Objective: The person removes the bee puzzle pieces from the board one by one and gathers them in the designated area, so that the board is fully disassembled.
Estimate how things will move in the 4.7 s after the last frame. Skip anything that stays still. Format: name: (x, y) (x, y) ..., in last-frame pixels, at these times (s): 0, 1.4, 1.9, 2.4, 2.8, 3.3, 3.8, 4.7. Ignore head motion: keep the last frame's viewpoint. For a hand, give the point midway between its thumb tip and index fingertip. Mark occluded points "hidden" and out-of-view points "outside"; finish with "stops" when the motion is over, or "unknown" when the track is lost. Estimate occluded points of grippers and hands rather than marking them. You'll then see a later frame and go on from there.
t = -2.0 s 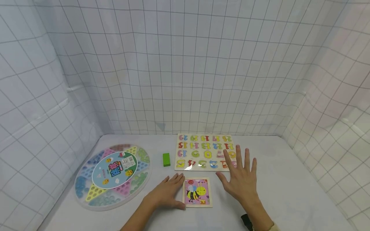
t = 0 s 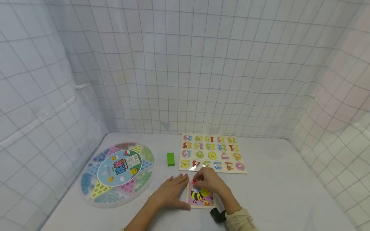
pink puzzle piece with red logo: (194, 184) (194, 183) (195, 183) (197, 182) (208, 181) (216, 181) (219, 182) (221, 183)
right hand: (187, 184) (187, 184) (187, 183) (190, 183) (201, 182) (211, 180) (214, 181) (216, 183)

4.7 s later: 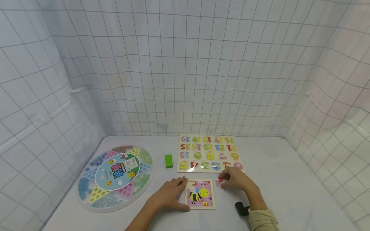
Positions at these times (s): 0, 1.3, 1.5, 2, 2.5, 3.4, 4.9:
right hand: (214, 183) (198, 183) (195, 184) stops

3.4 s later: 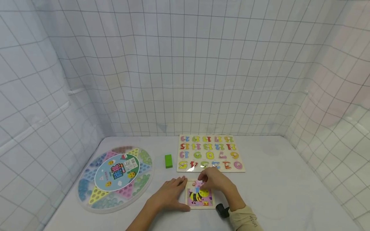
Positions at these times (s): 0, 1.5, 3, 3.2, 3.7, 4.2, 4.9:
pink puzzle piece with wing tip: (200, 184) (200, 183) (223, 181) (227, 181) stops
right hand: (193, 185) (194, 184) (218, 183) (221, 183) stops

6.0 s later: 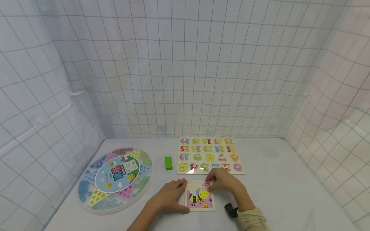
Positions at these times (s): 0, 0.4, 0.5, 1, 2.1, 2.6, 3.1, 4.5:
pink puzzle piece with bee antennae: (206, 186) (206, 187) (206, 187) (207, 187) (206, 186) (209, 185) (223, 184) (238, 184)
right hand: (201, 186) (201, 187) (201, 187) (201, 187) (200, 187) (202, 186) (218, 185) (233, 184)

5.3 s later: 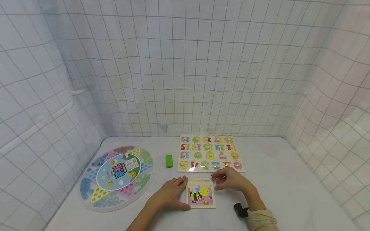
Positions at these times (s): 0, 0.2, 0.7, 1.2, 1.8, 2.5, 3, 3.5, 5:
puzzle piece with bee tail: (193, 193) (193, 193) (193, 193) (193, 193) (193, 192) (193, 192) (193, 191) (196, 189) (221, 191)
right hand: (206, 183) (197, 186) (186, 191) (186, 193) (185, 193) (185, 194) (186, 192) (189, 189) (215, 191)

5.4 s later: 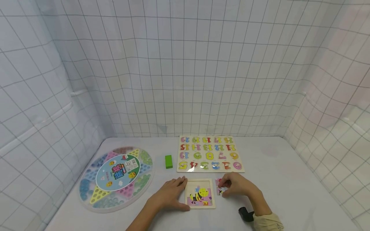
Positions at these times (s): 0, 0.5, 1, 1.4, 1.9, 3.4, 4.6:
puzzle piece with striped bee body: (200, 193) (200, 193) (200, 193) (200, 193) (200, 192) (200, 190) (227, 190)
right hand: (214, 191) (209, 189) (196, 191) (193, 192) (193, 193) (194, 192) (222, 190)

